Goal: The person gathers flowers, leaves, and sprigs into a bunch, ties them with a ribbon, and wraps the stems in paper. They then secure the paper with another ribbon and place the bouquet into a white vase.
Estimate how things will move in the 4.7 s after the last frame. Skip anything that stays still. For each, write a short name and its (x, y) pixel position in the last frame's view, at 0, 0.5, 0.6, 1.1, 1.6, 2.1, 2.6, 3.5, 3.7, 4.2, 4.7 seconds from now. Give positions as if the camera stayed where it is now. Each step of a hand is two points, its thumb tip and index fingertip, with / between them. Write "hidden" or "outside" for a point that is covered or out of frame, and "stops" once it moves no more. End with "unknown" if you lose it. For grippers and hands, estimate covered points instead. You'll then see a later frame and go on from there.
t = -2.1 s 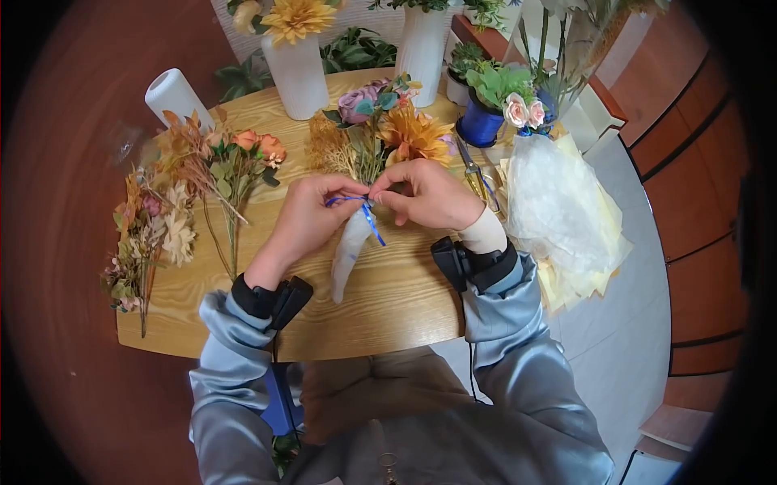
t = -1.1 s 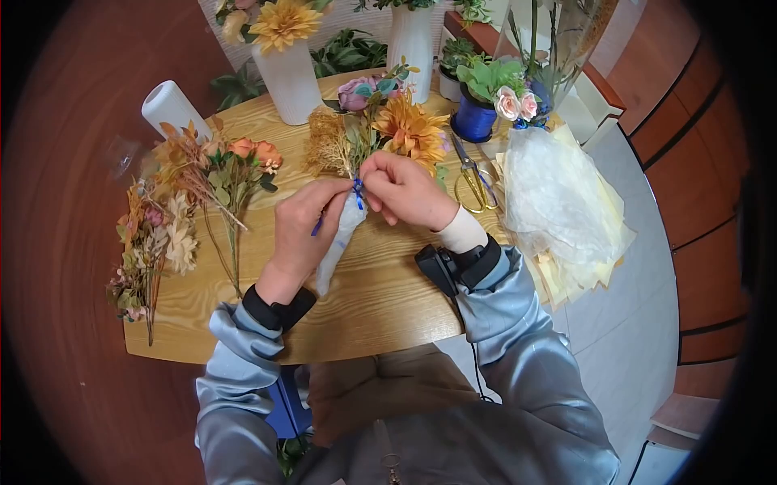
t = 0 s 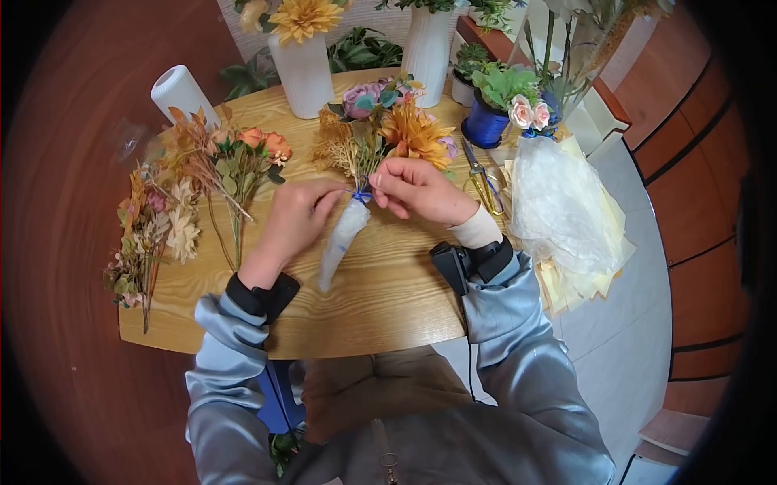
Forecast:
mixed flower bouquet with paper-wrapped stems: (371, 144) (372, 141) (370, 143) (369, 156) (369, 158) (374, 154) (372, 156) (371, 160) (368, 156) (380, 146) (377, 148)
thin blue ribbon: (362, 195) (361, 191) (363, 196) (364, 212) (374, 226) (369, 209) (363, 209) (366, 230) (362, 231) (362, 203) (361, 208)
left hand: (338, 195)/(340, 188) (332, 183)/(344, 196) (334, 175)/(348, 190) (359, 199)/(362, 205) (379, 218)/(378, 222) (367, 215)/(369, 219) (365, 219)/(370, 219) (359, 224)/(362, 222) (356, 223)/(364, 220) (351, 206)/(360, 195) (348, 211)/(357, 201)
right hand: (377, 179)/(384, 200) (374, 193)/(381, 206) (375, 185)/(381, 200) (371, 215)/(385, 217) (366, 197)/(370, 210) (381, 217)/(365, 195) (384, 212)/(361, 185) (382, 224)/(375, 215) (373, 220)/(372, 213) (375, 200)/(362, 192) (370, 204)/(365, 203)

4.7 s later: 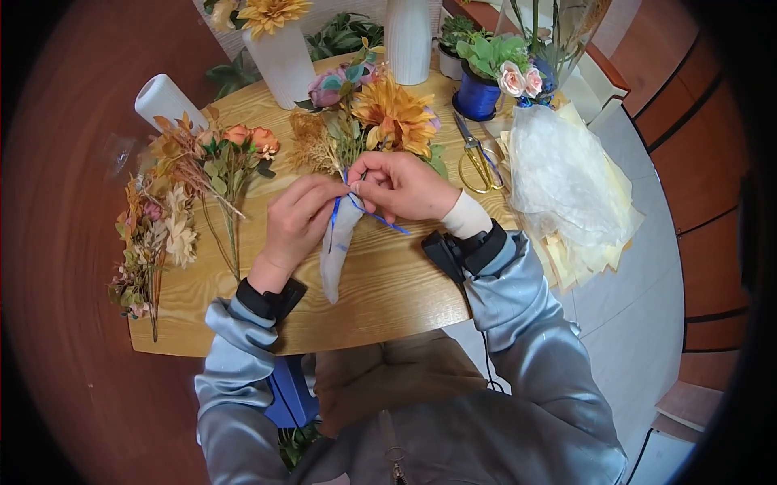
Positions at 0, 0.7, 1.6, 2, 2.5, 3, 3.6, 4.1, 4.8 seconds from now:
mixed flower bouquet with paper-wrapped stems: (359, 131) (359, 136) (352, 141) (349, 82) (354, 103) (338, 133) (336, 117) (336, 101) (343, 121)
thin blue ribbon: (348, 194) (349, 198) (343, 192) (323, 196) hidden hidden (308, 232) (312, 220) (294, 237)
left hand: (336, 198)/(343, 187) (336, 201)/(340, 192) (357, 196)/(358, 201) (343, 175)/(338, 159) (352, 191)/(353, 178) (318, 216)/(314, 190) (336, 221)/(333, 197) (346, 203)/(344, 181) (339, 254)/(339, 234)
right hand: (358, 189)/(354, 189) (360, 195)/(363, 194) (372, 216)/(367, 200) (326, 177)/(325, 154) (370, 203)/(356, 174) (353, 198)/(335, 174) (373, 189)/(357, 147) (409, 87)/(406, 67) (490, 5)/outside

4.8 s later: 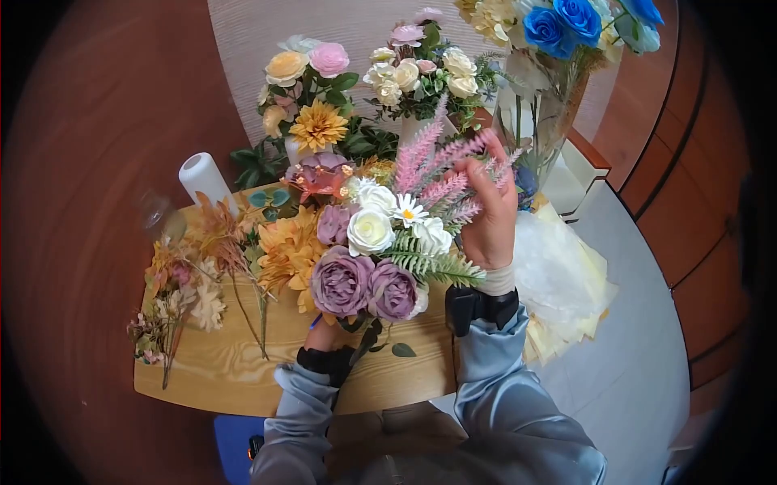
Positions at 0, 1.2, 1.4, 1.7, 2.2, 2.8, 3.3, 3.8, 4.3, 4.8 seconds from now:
mixed flower bouquet with paper-wrapped stems: (370, 236) (349, 220) (346, 215) (343, 205) (327, 193) (309, 203) (304, 199) (299, 205) (314, 205) (323, 201)
thin blue ribbon: (316, 321) hidden hidden (328, 287) (321, 278) (316, 273) (311, 271) (309, 269) (315, 283) (320, 281)
left hand: (353, 338)/(354, 322) (343, 294)/(346, 286) (351, 286)/(358, 283) (342, 266)/(360, 273) (334, 257)/(342, 289) (325, 256)/(340, 288) (319, 255)/(336, 289) (315, 256)/(335, 289) (325, 257)/(340, 284) (332, 257)/(347, 282)
right hand: (474, 167)/(486, 135) (457, 176)/(471, 132) (427, 192)/(451, 138) (420, 192)/(442, 144) (402, 201)/(406, 167) (398, 208)/(396, 181) (410, 200)/(409, 176) (413, 192)/(413, 171) (400, 200)/(407, 172) (393, 215)/(394, 200)

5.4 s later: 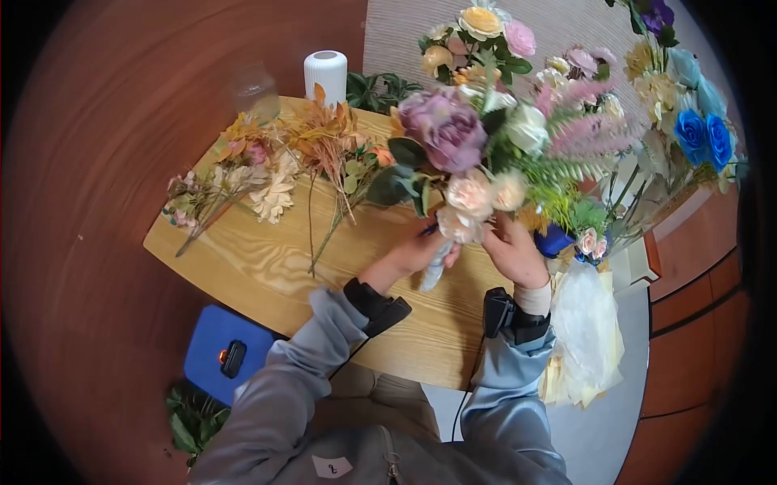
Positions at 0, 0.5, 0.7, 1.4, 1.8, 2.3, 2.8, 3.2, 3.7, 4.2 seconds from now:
mixed flower bouquet with paper-wrapped stems: (486, 158) (493, 165) (467, 155) (458, 170) (509, 195) (513, 173) (510, 187) (480, 171) (465, 199) (460, 171)
thin blue ribbon: (431, 228) hidden hidden hidden (410, 247) (415, 258) (424, 290) (422, 293) hidden hidden
left hand: (455, 227)/(459, 239) (459, 237)/(467, 226) (466, 247)/(471, 229) (417, 242)/(414, 217) (449, 247)/(458, 218) (443, 260)/(454, 243) (438, 273)/(456, 250) (432, 267)/(441, 242) (412, 263)/(416, 233) (412, 251)/(417, 229)
right hand: (471, 226)/(466, 217) (474, 225)/(475, 204) (469, 218)/(468, 204) (465, 243)/(471, 212) (486, 226)/(488, 203) (485, 241)/(491, 218) (485, 269)/(489, 226) (461, 264)/(461, 223) (473, 271)/(461, 233) (422, 253)/(432, 223)

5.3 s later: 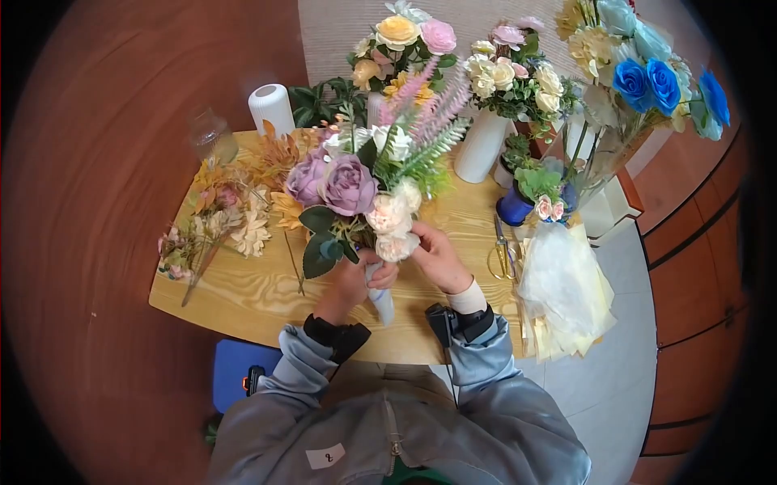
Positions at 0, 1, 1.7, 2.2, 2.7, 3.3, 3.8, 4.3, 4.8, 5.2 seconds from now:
mixed flower bouquet with paper-wrapped stems: (370, 182) (402, 201) (407, 216) (407, 202) (409, 206) (406, 210) (417, 211) (410, 228) (380, 196) (380, 201)
thin blue ribbon: hidden (397, 262) (401, 271) (379, 255) hidden hidden hidden hidden (355, 244) (353, 248)
left hand: (375, 246)/(395, 254) (404, 254)/(415, 255) (407, 258)/(412, 257) (397, 252)/(399, 247) (398, 259)/(395, 243) (398, 259)/(394, 237) (382, 265)/(378, 247) (356, 243)/(354, 237) (375, 245)/(374, 243) (370, 251)/(381, 239)
right hand: (400, 239)/(394, 226) (416, 247)/(414, 244) (422, 254)/(421, 256) (454, 238)/(467, 217) (460, 225)/(475, 202) (481, 208)/(501, 185) (500, 201)/(524, 179) (515, 205)/(532, 184) (490, 217)/(498, 200) (473, 219)/(484, 197)

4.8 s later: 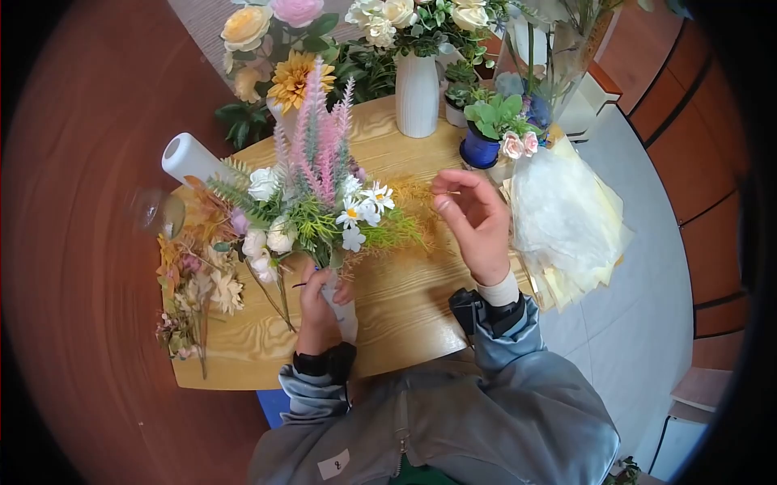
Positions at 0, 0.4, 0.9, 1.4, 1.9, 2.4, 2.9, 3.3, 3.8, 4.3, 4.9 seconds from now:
mixed flower bouquet with paper-wrapped stems: (313, 216) (316, 220) (324, 226) (319, 228) (319, 239) (319, 252) (321, 254) (316, 258) (320, 253) (314, 257) (327, 262)
left hand: (329, 271)/(328, 268) (329, 278)/(334, 260) (333, 278)/(340, 266) (343, 278)/(340, 256) (327, 288)/(330, 274) (321, 320)/(330, 307) (329, 309)/(334, 292) (333, 294)/(331, 277) (298, 283)/(329, 266) (307, 290)/(329, 276) (313, 298)/(324, 286)
right hand: (440, 201)/(444, 175) (419, 212)/(425, 178) (399, 238)/(399, 188) (383, 251)/(384, 215) (421, 207)/(417, 194) (383, 260)/(372, 215) (382, 257)/(387, 233) (388, 272)/(392, 249) (380, 259)/(389, 225) (406, 233)/(402, 206) (412, 209)/(408, 179)

